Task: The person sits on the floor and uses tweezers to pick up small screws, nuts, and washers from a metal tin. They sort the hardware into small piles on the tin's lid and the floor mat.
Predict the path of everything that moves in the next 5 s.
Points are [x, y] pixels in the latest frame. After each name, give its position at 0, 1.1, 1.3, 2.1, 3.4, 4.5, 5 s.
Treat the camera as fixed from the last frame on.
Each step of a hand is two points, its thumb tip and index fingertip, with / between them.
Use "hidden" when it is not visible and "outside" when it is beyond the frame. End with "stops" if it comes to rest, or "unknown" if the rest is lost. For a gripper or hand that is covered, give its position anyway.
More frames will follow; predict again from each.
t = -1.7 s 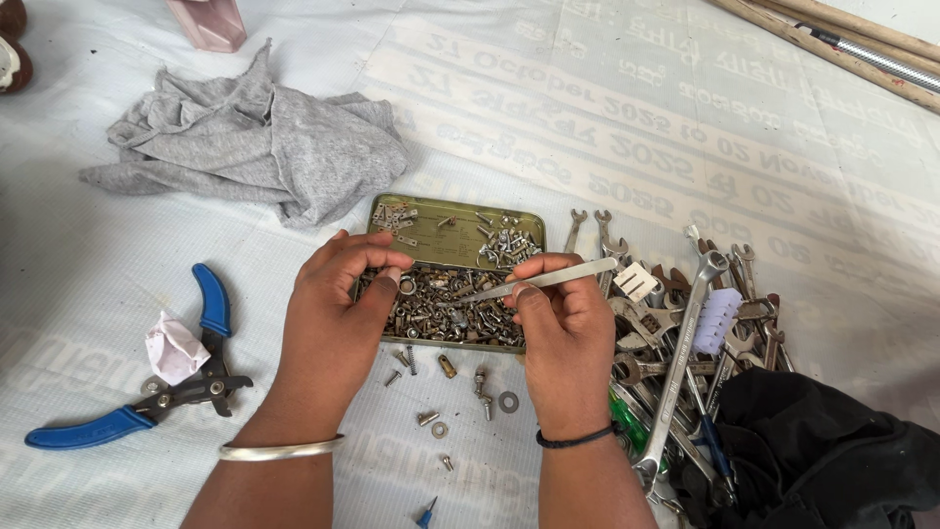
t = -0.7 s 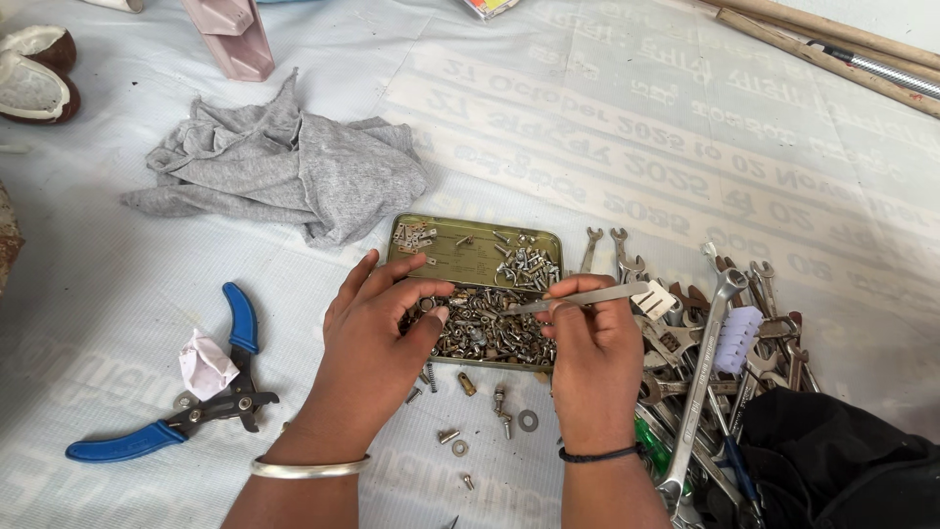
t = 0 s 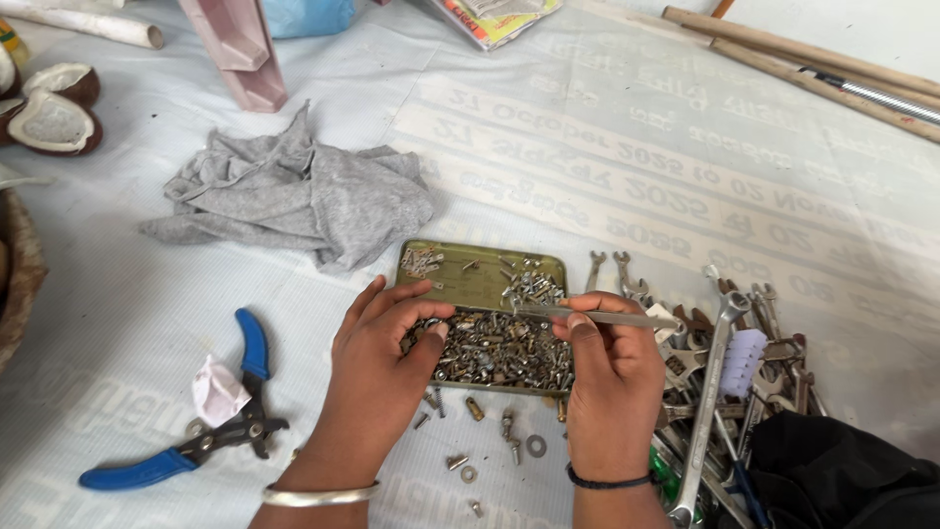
metal tweezers: [599, 316] [605, 313] [573, 315] [560, 325] [596, 323] [532, 337] [550, 334]
right hand: [576, 315]/[572, 301] [583, 315]/[579, 295] [564, 321]/[556, 305] [542, 334]/[538, 315] [588, 326]/[579, 316] [541, 341]/[529, 331] [547, 341]/[534, 333]

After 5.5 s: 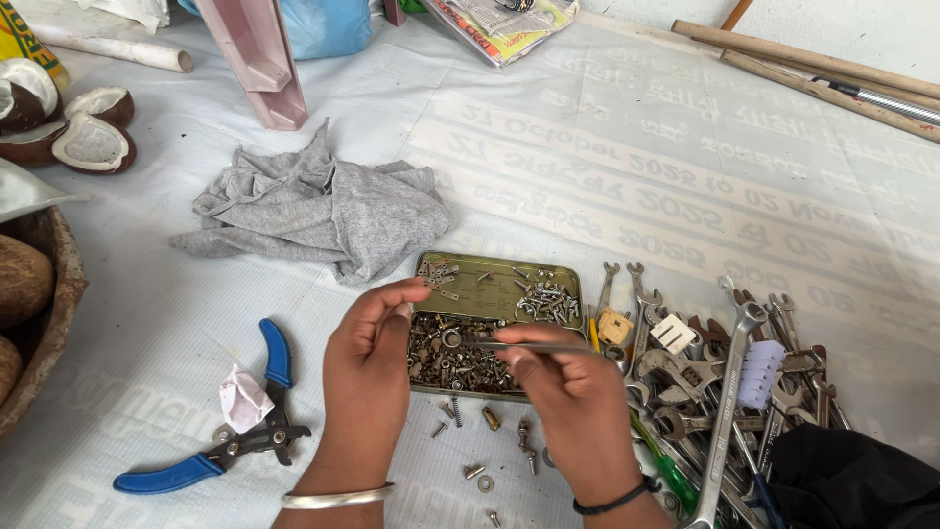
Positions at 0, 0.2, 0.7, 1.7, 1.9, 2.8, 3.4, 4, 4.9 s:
metal tweezers: [529, 347] [603, 340] [579, 332] [531, 373] [523, 376] [556, 338] [523, 334] [559, 310] [599, 311]
left hand: [401, 313]/[422, 296] [363, 308]/[379, 286] [332, 297]/[333, 291] [350, 295]/[367, 289] [352, 295]/[371, 289] [398, 299]/[421, 289] [388, 298]/[405, 282] [380, 307]/[383, 280] [430, 334]/[435, 316]
right hand: [531, 358]/[519, 342] [587, 336]/[575, 326] [580, 327]/[569, 321] [508, 372]/[509, 372] [508, 372]/[511, 371] [553, 334]/[556, 317] [525, 357]/[523, 315] [574, 331]/[571, 305] [609, 318]/[599, 301]

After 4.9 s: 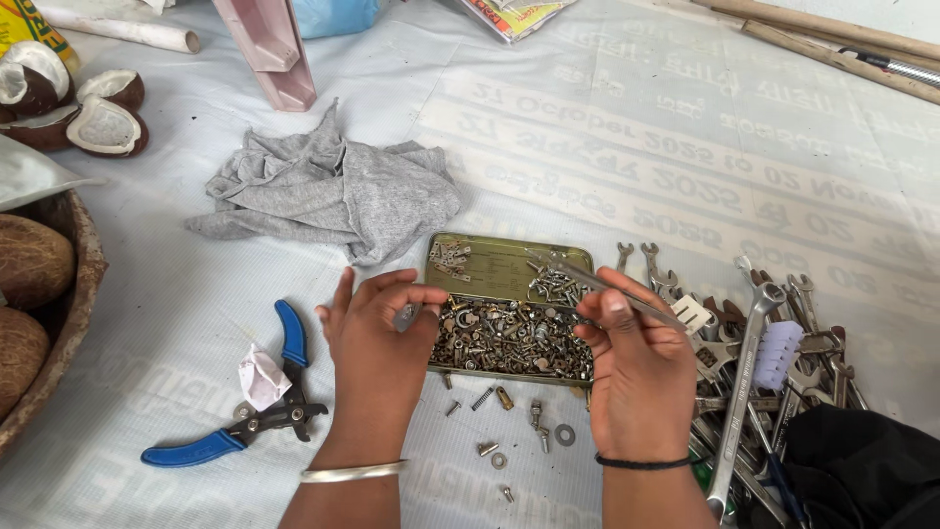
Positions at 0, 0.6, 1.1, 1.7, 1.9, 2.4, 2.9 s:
metal tweezers: [609, 291] [542, 322] [569, 317] [584, 307] [613, 318] [611, 307] [664, 313]
left hand: [441, 314]/[446, 296] [441, 301]/[445, 293] [433, 294]/[444, 290] [433, 295]/[446, 290] [433, 294]/[445, 290] [432, 293]/[445, 289] [448, 297]/[464, 286]
right hand: [618, 297]/[609, 280] [550, 314]/[537, 309] [574, 306]/[562, 306] [589, 303]/[580, 299] [599, 303]/[593, 303] [606, 299]/[601, 298] [631, 300]/[627, 297]

